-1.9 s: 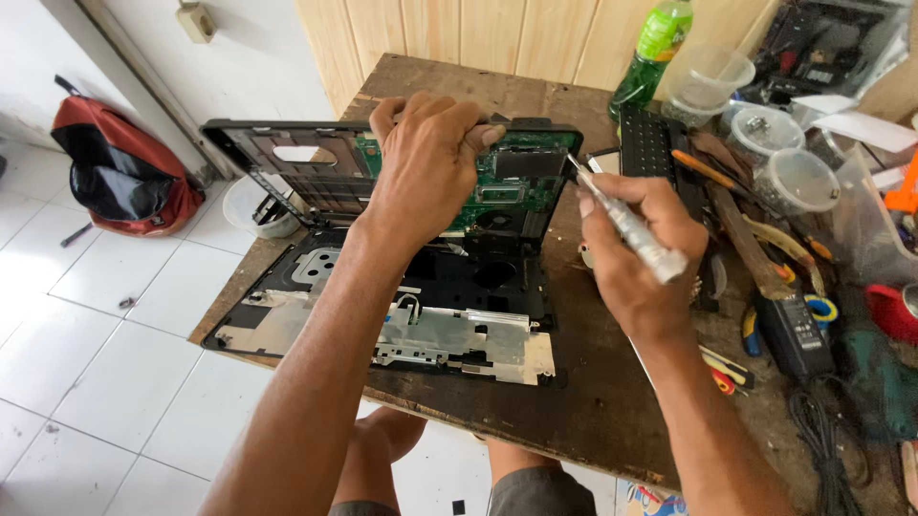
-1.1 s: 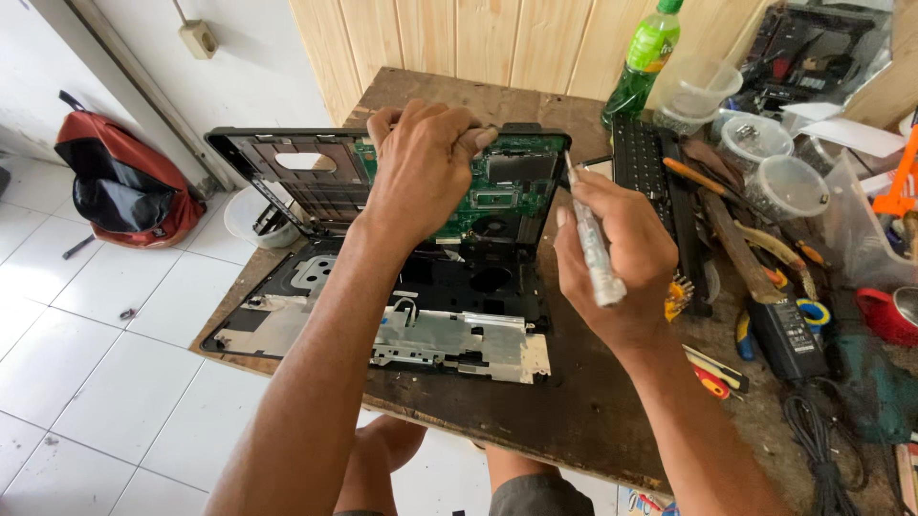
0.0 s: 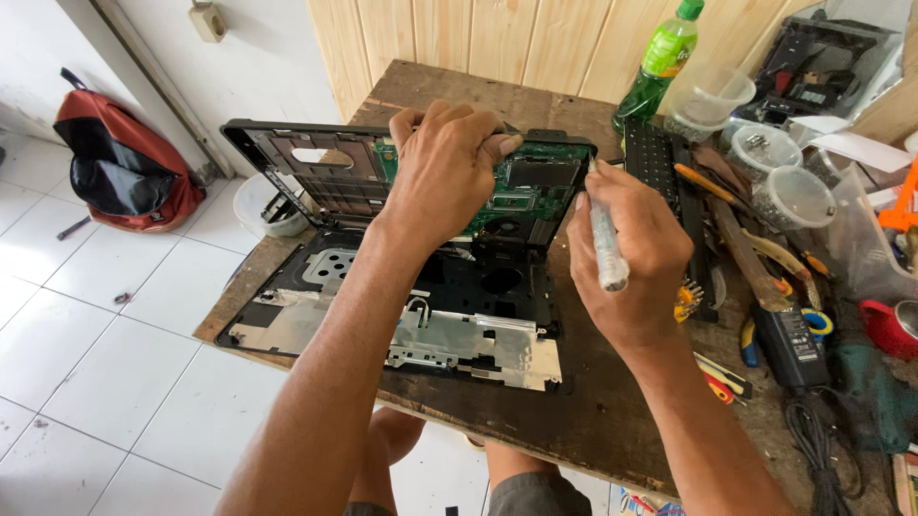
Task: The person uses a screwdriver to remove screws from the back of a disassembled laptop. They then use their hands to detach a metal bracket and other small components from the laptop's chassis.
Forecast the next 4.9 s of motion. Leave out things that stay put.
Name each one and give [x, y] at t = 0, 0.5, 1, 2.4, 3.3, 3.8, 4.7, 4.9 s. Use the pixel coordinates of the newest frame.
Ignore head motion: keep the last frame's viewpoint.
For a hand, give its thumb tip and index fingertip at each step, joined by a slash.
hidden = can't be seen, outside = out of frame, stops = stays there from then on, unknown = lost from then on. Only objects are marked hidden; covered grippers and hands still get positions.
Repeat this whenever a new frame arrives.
black disassembled laptop: [442, 241] [440, 246] [440, 255] [437, 258] [440, 219] stops
silver-handled screwdriver tool: [604, 236] [613, 239] [631, 239] [631, 248] [635, 242] [624, 244] [587, 337] [586, 336]
left hand: [509, 141]/[489, 163] [509, 148]/[481, 172] [510, 156]/[486, 180] [510, 151]/[486, 180] [509, 115]/[484, 142] [512, 113]/[494, 134] [531, 152]/[495, 117] [515, 152]/[496, 107]
right hand: [586, 195]/[590, 187] [595, 202]/[597, 193] [596, 204]/[599, 189] [596, 205]/[598, 191] [598, 222]/[605, 193] [589, 221]/[590, 194] [568, 324]/[564, 301] [566, 328]/[564, 300]

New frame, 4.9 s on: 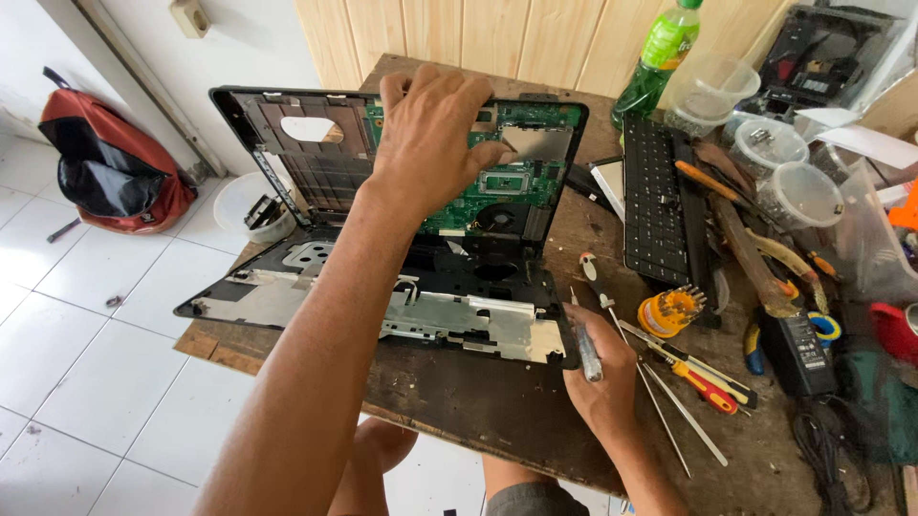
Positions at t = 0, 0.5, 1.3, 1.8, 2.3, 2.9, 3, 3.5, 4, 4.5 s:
left hand: [508, 154]/[487, 106] [505, 146]/[484, 114] [502, 144]/[485, 115] [502, 149]/[479, 124] [505, 144]/[483, 123] [506, 145]/[484, 119] [504, 147]/[479, 124] [511, 145]/[488, 117] [508, 145]/[485, 119] [511, 140]/[498, 109]

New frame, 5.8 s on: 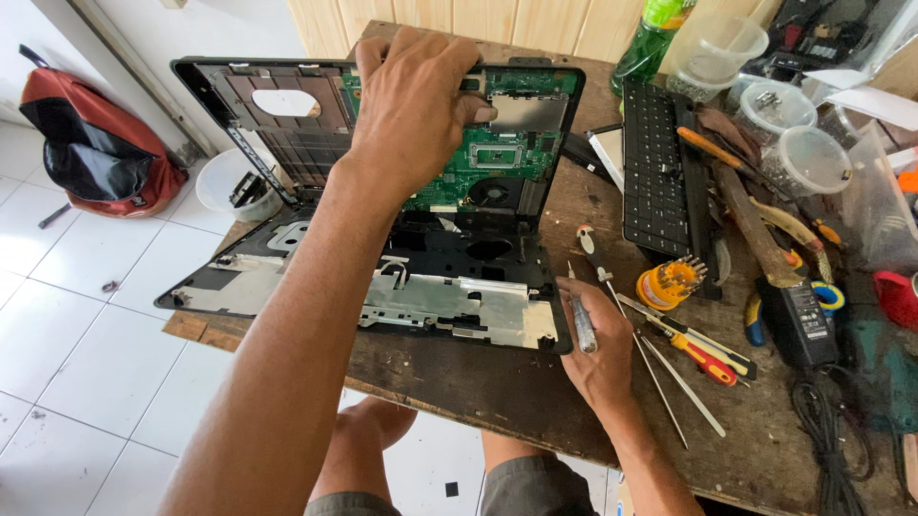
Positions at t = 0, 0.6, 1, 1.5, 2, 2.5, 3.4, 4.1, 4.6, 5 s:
black disassembled laptop: [406, 211] [403, 223] [388, 288] [380, 295] [381, 313] [379, 318] [377, 327] [385, 315] [388, 312] [383, 320]
silver-handled screwdriver tool: [581, 318] [582, 316] [582, 316] [583, 315] [581, 315] [596, 298] [556, 406] [573, 410] [604, 373] [604, 453]
left hand: [497, 112]/[479, 73] [490, 122]/[464, 101] [466, 227]/[458, 216] [422, 359]/[451, 322] [438, 413]/[439, 372] [392, 429]/[375, 396] [410, 395]/[381, 369] [404, 391]/[384, 414] [438, 413]/[428, 409] [473, 425]/[476, 414]
right hand: [561, 298]/[555, 283] [561, 297]/[555, 284] [559, 297]/[557, 283] [560, 299]/[558, 280] [558, 299]/[559, 280] [566, 292]/[568, 266] [506, 425]/[516, 362] [536, 408]/[542, 363] [577, 366]/[579, 321] [550, 437]/[542, 413]

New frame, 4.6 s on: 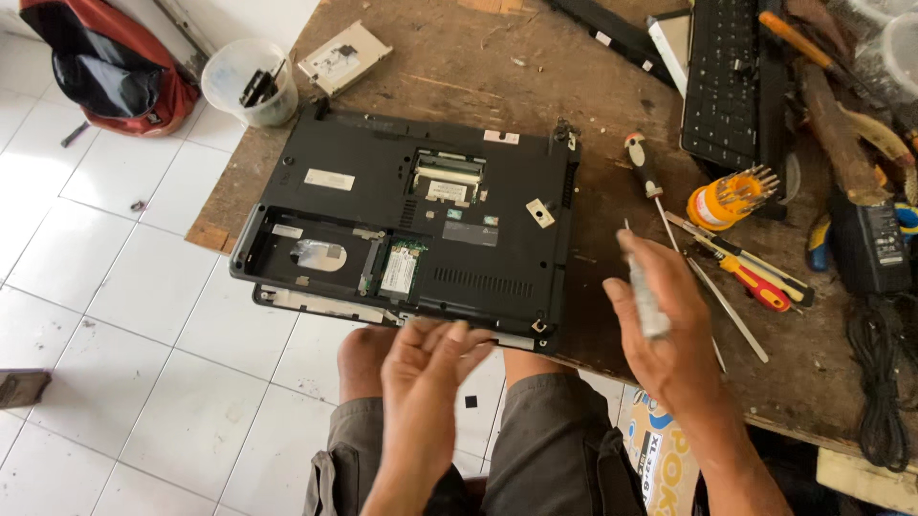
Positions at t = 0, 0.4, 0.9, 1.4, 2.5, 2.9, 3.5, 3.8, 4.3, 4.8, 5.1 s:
silver-handled screwdriver tool: [644, 291] [638, 371] [625, 324] [628, 314] [619, 346] [622, 344] [658, 331] [644, 303] [615, 286] [611, 286] [603, 283]
left hand: [461, 329]/[452, 325] [498, 341]/[502, 330] [503, 332]/[499, 332] [503, 329]/[497, 332] [506, 329]/[499, 337] [506, 327]/[501, 333] [505, 327]/[502, 334] [503, 330]/[499, 327] [493, 329]/[503, 337] [492, 317]/[496, 342] [499, 312]/[478, 350]
right hand: [614, 283]/[620, 235] [580, 353]/[573, 331] [567, 321]/[566, 322] [567, 315]/[566, 314] [560, 335]/[555, 327] [562, 328]/[551, 324] [599, 320]/[594, 312] [624, 281]/[620, 259] [607, 270]/[603, 241] [609, 276]/[601, 238] [616, 285]/[599, 240]

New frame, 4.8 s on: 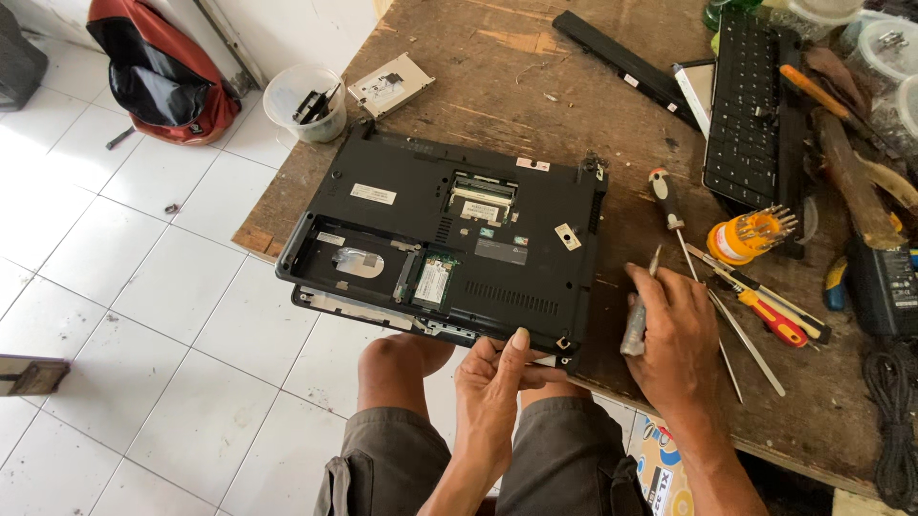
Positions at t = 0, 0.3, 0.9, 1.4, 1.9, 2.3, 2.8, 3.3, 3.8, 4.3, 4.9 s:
silver-handled screwdriver tool: [638, 312] [630, 309] [631, 311] [631, 312] [631, 313] [631, 311] [631, 312] [632, 311] [666, 320] [693, 340] [678, 320]
left hand: [523, 332]/[525, 357] [531, 328]/[507, 363] [531, 328]/[516, 357] [529, 333]/[524, 354] [528, 331]/[517, 359] [528, 331]/[518, 358] [529, 331]/[521, 356] [530, 335]/[524, 356] [545, 346]/[541, 352] [545, 337]/[527, 365] [541, 340]/[532, 362]
right hand: [636, 302]/[631, 265] [642, 312]/[628, 267] [649, 312]/[628, 269] [645, 313]/[627, 270] [648, 312]/[627, 269] [648, 309]/[627, 269] [648, 310]/[628, 270] [648, 308]/[628, 270] [649, 293]/[658, 272] [636, 325]/[632, 317] [624, 305]/[624, 306]

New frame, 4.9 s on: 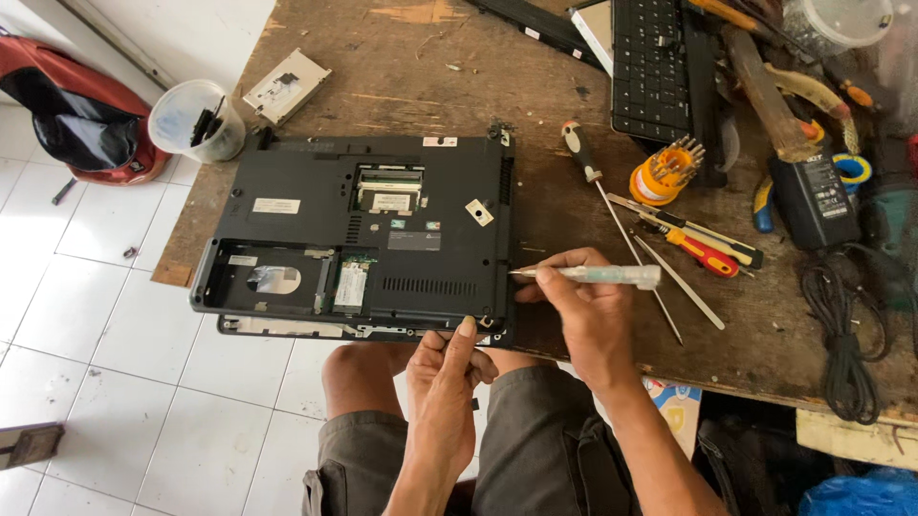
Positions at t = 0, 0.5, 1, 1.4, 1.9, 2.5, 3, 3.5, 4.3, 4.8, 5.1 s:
black disassembled laptop: [359, 238] [358, 232] [370, 228] [374, 230] [365, 237] [355, 243] [353, 243] [349, 245] [344, 246] [348, 237] [337, 241]
silver-handled screwdriver tool: [595, 275] [599, 268] [627, 292] [613, 291] [591, 300] [569, 287] [567, 318] [568, 339] [459, 359] [406, 307] [415, 309]
left hand: [467, 321]/[464, 344] [457, 312]/[463, 343] [443, 306]/[439, 343] [445, 306]/[453, 329] [452, 313]/[460, 342] [455, 316]/[461, 346] [447, 328]/[450, 340] [428, 333]/[445, 339] [371, 322]/[370, 333] [382, 318]/[392, 325] [375, 322]/[371, 349]
right hand: [541, 271]/[543, 270] [550, 260]/[551, 259] [567, 280]/[559, 268] [557, 284]/[549, 278] [534, 292]/[523, 292] [513, 287]/[516, 291] [509, 313]/[498, 310] [504, 325]/[500, 314] [413, 349]/[410, 334] [375, 317]/[378, 323] [378, 322]/[389, 324]

